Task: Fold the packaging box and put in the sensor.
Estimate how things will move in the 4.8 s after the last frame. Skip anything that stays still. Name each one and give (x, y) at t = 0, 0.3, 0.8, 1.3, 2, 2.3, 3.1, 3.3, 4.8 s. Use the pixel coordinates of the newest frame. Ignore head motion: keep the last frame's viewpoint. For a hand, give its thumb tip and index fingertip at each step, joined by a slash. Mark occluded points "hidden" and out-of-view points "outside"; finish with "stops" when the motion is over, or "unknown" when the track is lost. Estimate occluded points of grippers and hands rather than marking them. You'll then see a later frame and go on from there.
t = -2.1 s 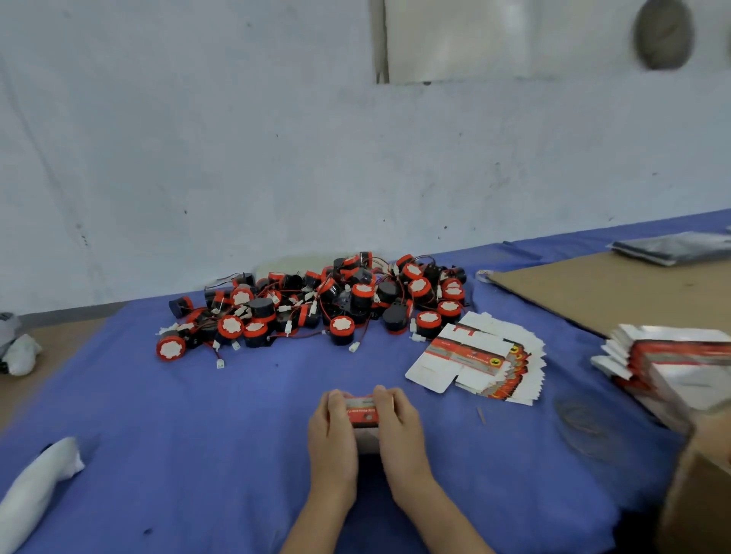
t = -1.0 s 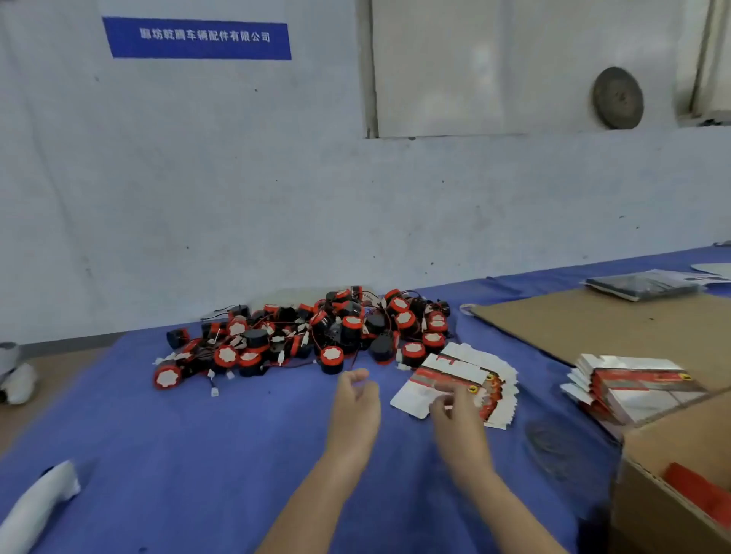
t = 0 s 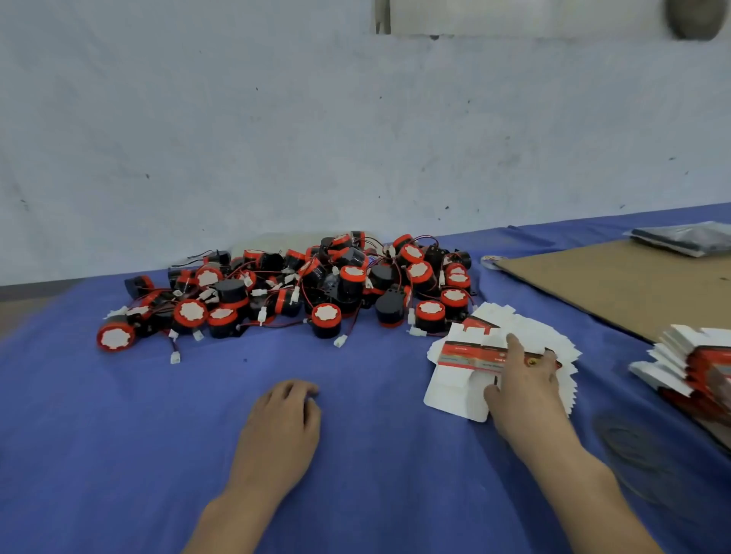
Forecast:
red and white folding packaging box: (480, 368) (453, 359) (363, 396) (348, 411) (395, 347) (352, 342) (328, 365) (359, 394) (356, 377)
left hand: (309, 393)/(316, 378) (307, 361)/(314, 355) (354, 385)/(356, 358) (363, 350)/(340, 314) (325, 354)/(332, 342) (366, 362)/(347, 336) (315, 358)/(303, 328) (325, 369)/(313, 330) (311, 348)/(357, 338)
right hand: (505, 393)/(515, 337) (457, 355)/(495, 291) (387, 347)/(393, 318) (365, 355)/(349, 326) (362, 358)/(438, 293) (335, 382)/(402, 309) (379, 354)/(376, 302) (372, 350)/(363, 328) (335, 409)/(364, 320)

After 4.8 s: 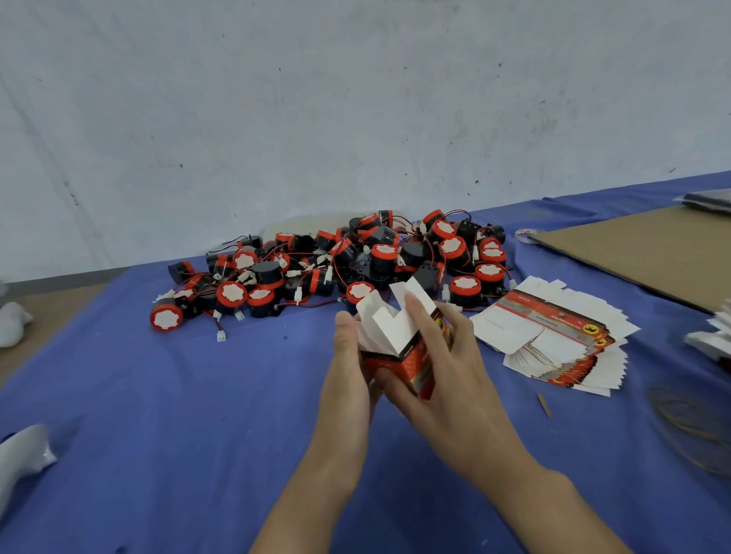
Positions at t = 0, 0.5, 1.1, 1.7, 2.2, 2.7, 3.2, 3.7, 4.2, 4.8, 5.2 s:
red and white folding packaging box: (404, 345) (401, 345) (397, 347) (395, 348) (397, 346) (386, 366) (384, 364) (383, 365) (381, 356) stops
left hand: (358, 318)/(398, 311) (386, 324)/(396, 300) (386, 348)/(367, 331) (376, 355)/(353, 304) (352, 322)/(386, 302) (376, 358)/(393, 330) (372, 353)/(386, 323) (366, 343)/(384, 322) (355, 355)/(386, 318) (327, 328)/(386, 313) (348, 321)/(393, 319)
right hand: (382, 378)/(408, 291) (374, 379)/(396, 307) (365, 390)/(399, 324) (367, 390)/(399, 330) (372, 378)/(406, 330) (363, 400)/(386, 330) (361, 399)/(383, 333) (363, 394)/(372, 344) (362, 389)/(358, 348) (363, 385)/(365, 353) (359, 385)/(365, 356)

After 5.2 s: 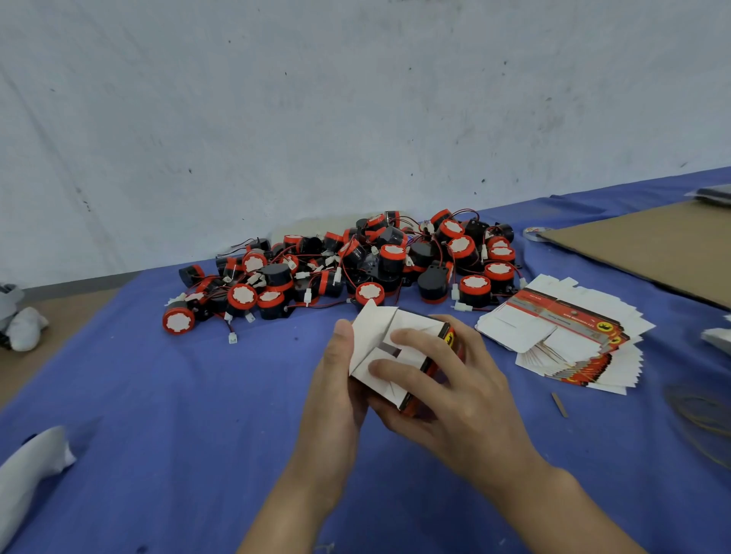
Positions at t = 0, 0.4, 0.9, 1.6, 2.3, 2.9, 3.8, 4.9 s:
red and white folding packaging box: (401, 358) (405, 358) (408, 359) (411, 359) (405, 360) (403, 365) (391, 381) (401, 378)
left hand: (363, 321)/(406, 319) (366, 333)/(403, 324) (376, 338)/(403, 320) (377, 336)/(407, 325) (377, 343)/(396, 321) (392, 361)/(396, 318) (387, 376)/(382, 335) (395, 373)/(393, 352)
right hand: (373, 385)/(379, 355) (375, 383)/(379, 357) (373, 390)/(377, 362) (379, 399)/(379, 364) (378, 403)/(381, 356) (379, 404)/(374, 364) (372, 434)/(383, 330) (390, 430)/(413, 311)

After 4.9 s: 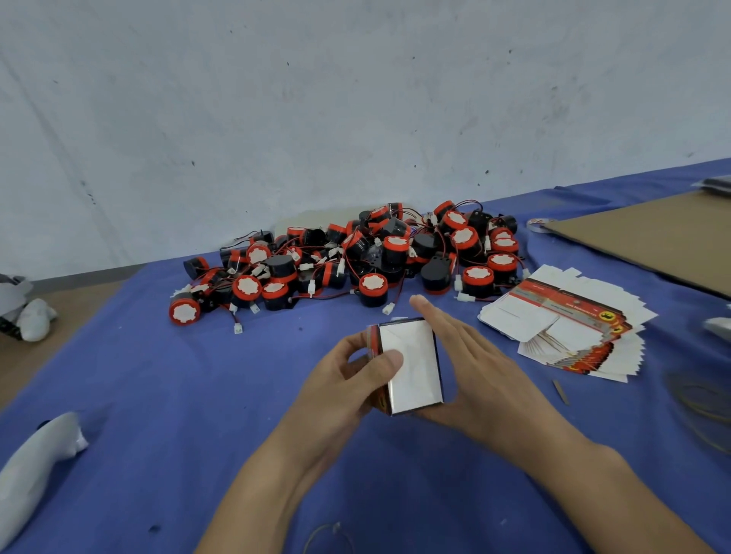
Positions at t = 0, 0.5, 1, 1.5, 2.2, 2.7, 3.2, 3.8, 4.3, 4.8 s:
red and white folding packaging box: (404, 366) (406, 366) (396, 367) (387, 343) (402, 368) (421, 369) (435, 367) stops
round red and black wired sensor: (372, 289) (372, 289) (372, 289) (372, 289) (372, 289) (372, 289) (372, 289) (374, 286) (367, 246) (441, 316)
left hand: (399, 360)/(396, 340) (420, 348)/(423, 334) (410, 356)/(422, 342) (418, 371)/(410, 388) (429, 410)/(435, 393) (388, 359)/(393, 361) (341, 342)/(342, 324) (391, 296)/(362, 280) (389, 257)/(364, 221) (451, 317)/(440, 298)
right hand: (394, 415)/(416, 299) (404, 413)/(421, 302) (397, 410)/(409, 301) (433, 379)/(431, 304) (421, 366)/(409, 332) (439, 346)/(435, 319) (470, 294)/(462, 270) (487, 268)/(480, 250) (499, 254)/(474, 233) (459, 275)/(428, 276)

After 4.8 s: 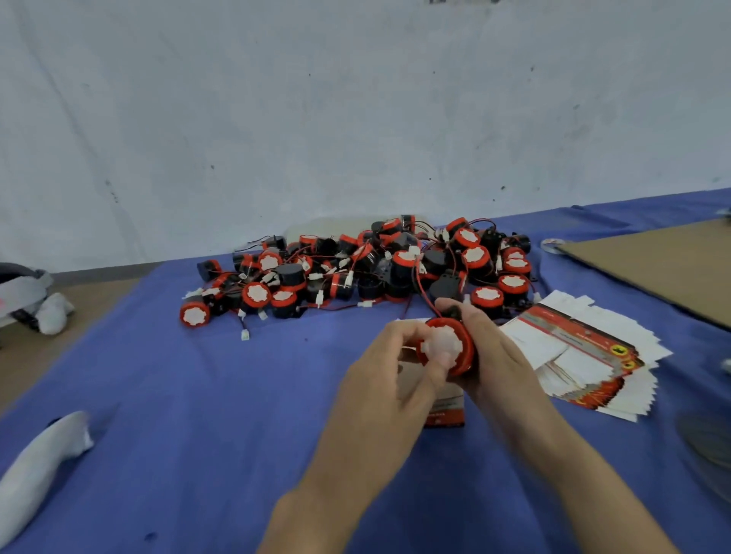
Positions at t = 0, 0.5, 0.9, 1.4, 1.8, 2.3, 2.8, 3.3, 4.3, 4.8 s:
round red and black wired sensor: (445, 346) (447, 349) (452, 348) (474, 377) (459, 396) (458, 354) (481, 341) (432, 333) (450, 321) (383, 329)
left hand: (456, 351)/(445, 329) (460, 356)/(439, 335) (464, 358)/(442, 338) (415, 341)/(420, 327) (426, 337)/(417, 331) (438, 332)/(446, 323) (447, 333)/(461, 342) (408, 331)/(431, 328) (427, 315)/(450, 316) (358, 309)/(375, 318)
right hand: (466, 305)/(435, 302) (473, 314)/(450, 300) (471, 313)/(449, 297) (465, 322)/(429, 327) (455, 353)/(418, 366) (437, 363)/(453, 316) (520, 294)/(464, 308) (436, 346)/(448, 304) (450, 340)/(475, 290) (442, 409)/(473, 324)

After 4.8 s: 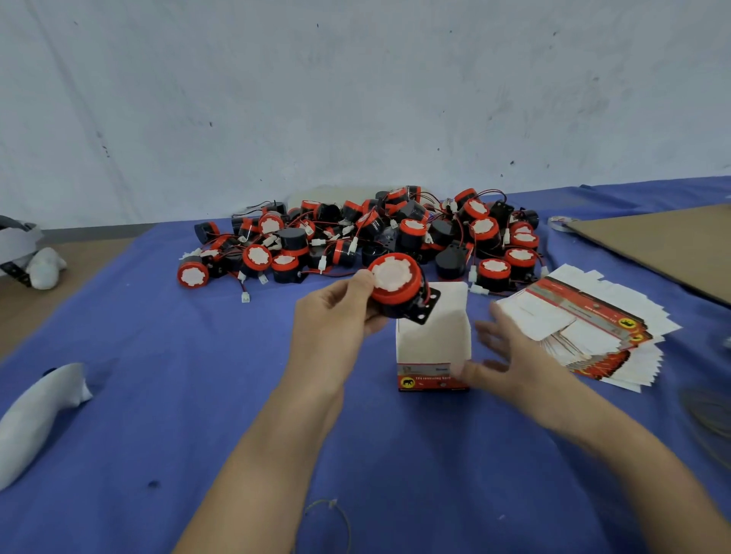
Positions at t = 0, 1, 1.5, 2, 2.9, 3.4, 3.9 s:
red and white folding packaging box: (433, 352) (422, 310) (406, 340) (413, 342) (414, 342) (421, 336) (421, 342)
round red and black wired sensor: (399, 286) (424, 316) (401, 344) (411, 350) (412, 351) (418, 348) (419, 349)
left hand: (371, 266)/(389, 276) (399, 298)/(418, 299) (371, 337)/(376, 325) (370, 360)/(373, 332) (382, 343)/(375, 340) (394, 351)/(397, 342) (380, 377)/(395, 360)
right hand: (453, 370)/(484, 291) (416, 356)/(442, 300) (410, 371)/(418, 320) (425, 383)/(421, 329) (411, 378)/(422, 335) (417, 340)/(431, 338) (420, 338)/(435, 339)

